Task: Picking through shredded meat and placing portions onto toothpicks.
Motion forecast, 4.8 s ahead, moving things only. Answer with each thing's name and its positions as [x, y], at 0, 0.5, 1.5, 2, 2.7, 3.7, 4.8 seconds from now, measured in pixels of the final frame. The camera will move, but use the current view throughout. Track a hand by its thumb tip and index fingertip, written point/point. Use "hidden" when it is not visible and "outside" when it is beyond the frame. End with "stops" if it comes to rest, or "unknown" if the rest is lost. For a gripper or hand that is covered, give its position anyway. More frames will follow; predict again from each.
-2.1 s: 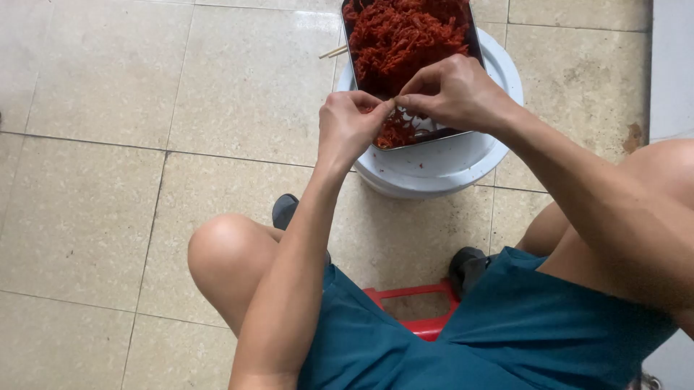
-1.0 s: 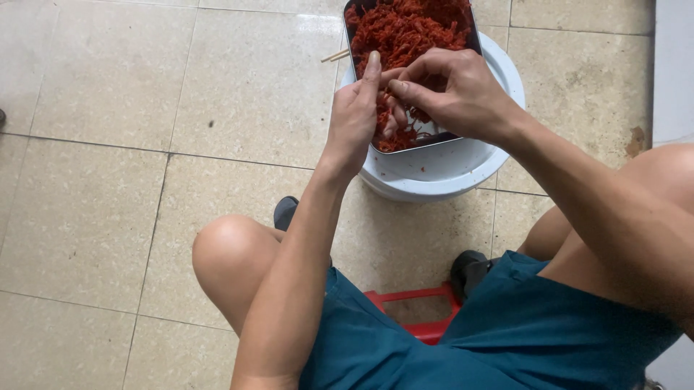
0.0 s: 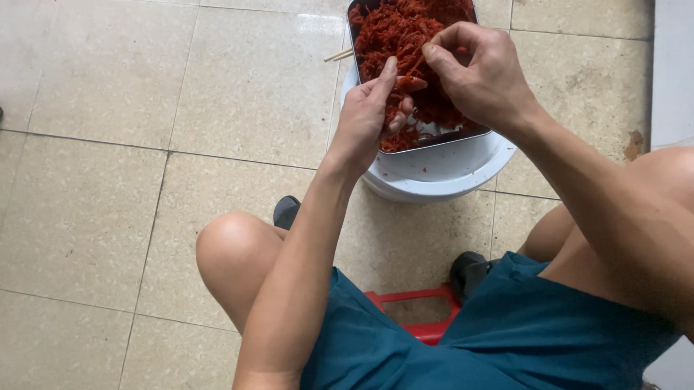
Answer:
small clump of red shredded meat: [391, 103] [391, 94] [378, 90] [379, 90] [374, 90] [367, 96] [365, 92]
left hand: [391, 63]/[419, 87] [423, 93]/[417, 111] [403, 81]/[408, 81] [401, 79]/[408, 85] [393, 74]/[399, 71] [386, 77]/[387, 67] [391, 76]/[385, 70]
right hand: [428, 48]/[426, 56] [437, 42]/[433, 51] [413, 71]/[414, 72] [413, 72]/[412, 71] [416, 73]/[410, 74] [419, 66]/[409, 62] [433, 50]/[426, 56]

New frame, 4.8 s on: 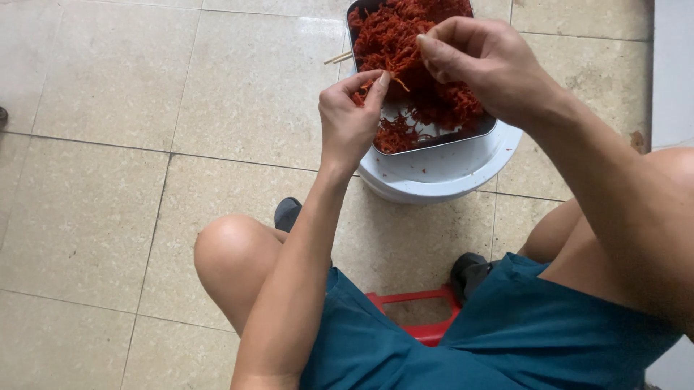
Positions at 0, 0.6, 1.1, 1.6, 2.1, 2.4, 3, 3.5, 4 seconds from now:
small clump of red shredded meat: [362, 95] [367, 98] [368, 97] [368, 99] [366, 98] [370, 103] [360, 99] [372, 106] [367, 104]
left hand: [388, 79]/[382, 73] [395, 86]/[394, 78] [394, 86]/[394, 81] [395, 89]/[396, 81] [393, 86]/[395, 79] [392, 94]/[392, 85] [375, 94]/[374, 88] [397, 100]/[397, 90] [380, 101]/[381, 100]
right hand: [429, 53]/[422, 59] [411, 82]/[405, 70] [412, 81]/[405, 75] [410, 83]/[403, 74] [410, 84]/[404, 76] [412, 90]/[405, 81] [427, 69]/[414, 62] [405, 94]/[405, 86] [419, 84]/[419, 81]

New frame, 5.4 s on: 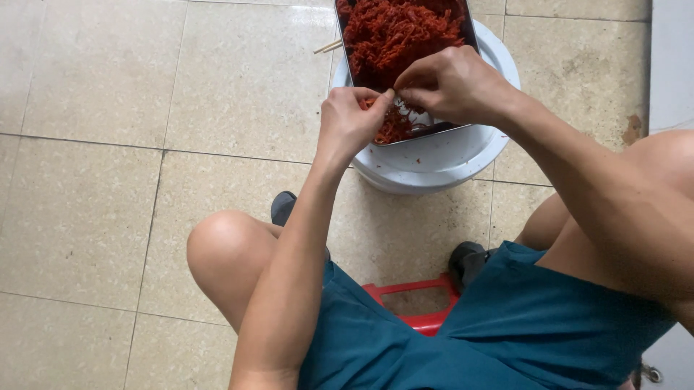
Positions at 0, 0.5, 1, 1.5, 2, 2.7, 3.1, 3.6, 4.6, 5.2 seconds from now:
small clump of red shredded meat: [368, 104] [377, 107] [362, 94] [354, 98] [361, 97] [369, 99] [361, 95] [364, 107] [363, 106] [371, 101]
left hand: [389, 96]/[382, 104] [370, 64]/[398, 94] [393, 77]/[397, 81] [386, 86]/[388, 88] [392, 85]/[389, 73] [385, 88]/[387, 71] [369, 89]/[369, 75] [376, 105]/[375, 100] [360, 80]/[381, 94] [361, 61]/[392, 75]
right hand: [407, 95]/[400, 85] [387, 90]/[388, 87] [404, 65]/[407, 67] [402, 65]/[396, 58] [406, 74]/[404, 71] [403, 83]/[400, 75] [405, 68]/[404, 65] [404, 97]/[406, 89] [399, 100]/[394, 91] [392, 81]/[395, 80]

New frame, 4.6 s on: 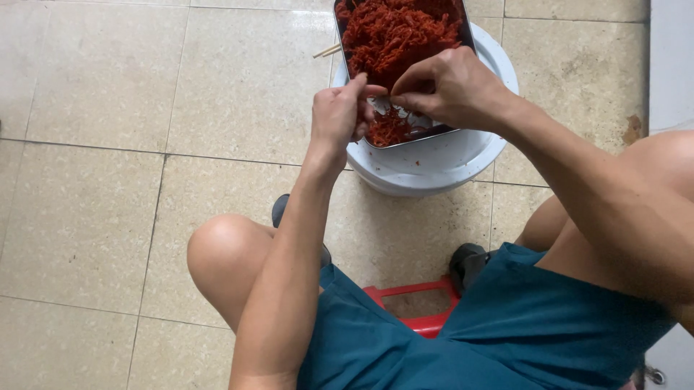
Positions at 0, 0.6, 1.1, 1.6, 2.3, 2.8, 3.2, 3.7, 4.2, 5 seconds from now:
small clump of red shredded meat: [364, 106] [373, 101] [366, 103] [377, 104] [369, 97] [368, 86] [373, 87] [372, 107] [362, 93] [361, 99]
left hand: [362, 80]/[383, 94] [363, 62]/[394, 75] [354, 62]/[387, 79] [367, 61]/[394, 93] [399, 90]/[401, 88] [384, 84]/[387, 81] [372, 78]/[388, 77] [379, 77]/[394, 94] [387, 67]/[398, 78] [356, 73]/[378, 83]
right hand: [401, 100]/[396, 92] [394, 81]/[396, 80] [406, 96]/[401, 81] [388, 86]/[386, 80] [410, 58]/[416, 64] [432, 38]/[429, 41] [403, 96]/[414, 82] [396, 74]/[389, 75] [399, 69]/[405, 86] [417, 62]/[414, 77]

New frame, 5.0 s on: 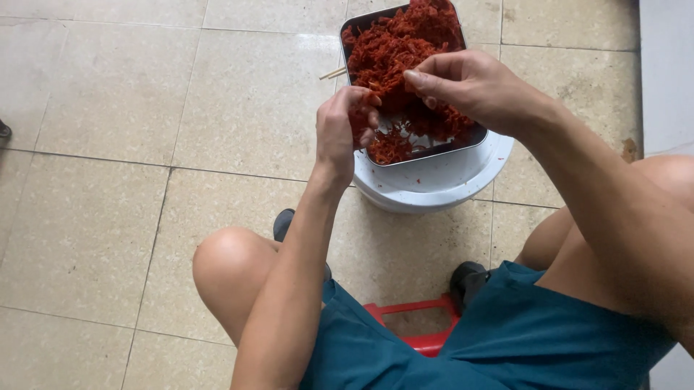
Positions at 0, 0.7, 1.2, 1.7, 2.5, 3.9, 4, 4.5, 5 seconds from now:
small clump of red shredded meat: [360, 116] [363, 108] [362, 100] [364, 102] [364, 109] [368, 124] [368, 125] [361, 118] [348, 108]
left hand: [355, 91]/[376, 101] [393, 93]/[393, 83] [376, 88]/[378, 81] [379, 91]/[381, 83] [387, 96]/[393, 95] [374, 123]/[379, 118] [379, 126]/[380, 125] [380, 111]/[379, 118] [372, 97]/[378, 89]
right hand: [413, 82]/[411, 95] [407, 90]/[403, 87] [420, 68]/[419, 64] [403, 98]/[400, 83] [403, 92]/[397, 82] [419, 99]/[413, 95] [408, 113]/[407, 105] [399, 98]/[409, 100] [400, 101]/[396, 93]

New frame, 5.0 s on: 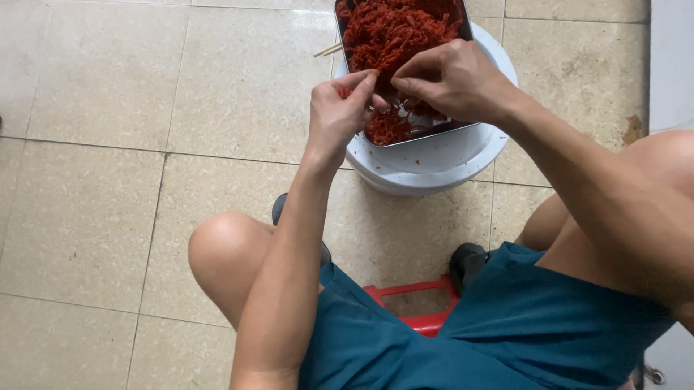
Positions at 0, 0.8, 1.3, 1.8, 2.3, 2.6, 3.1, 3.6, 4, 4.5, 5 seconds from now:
small clump of red shredded meat: [347, 93] [349, 92] [358, 97] [346, 89] [352, 91] [348, 88] [355, 98] [364, 97] [356, 94] [360, 97] [354, 95]
left hand: [372, 81]/[378, 72] [373, 82]/[377, 78] [386, 88]/[391, 82] [363, 74]/[368, 75] [379, 74]/[384, 68] [363, 66]/[371, 61] [355, 66]/[365, 68] [397, 84]/[402, 78] [386, 79]/[394, 73] [394, 85]/[394, 78] [390, 81]/[389, 73]
right hand: [401, 85]/[397, 77] [401, 103]/[395, 92] [404, 84]/[400, 78] [419, 47]/[409, 46] [409, 50]/[409, 62] [421, 37]/[421, 50] [407, 47]/[406, 57] [400, 63]/[398, 61] [405, 74]/[397, 63] stops

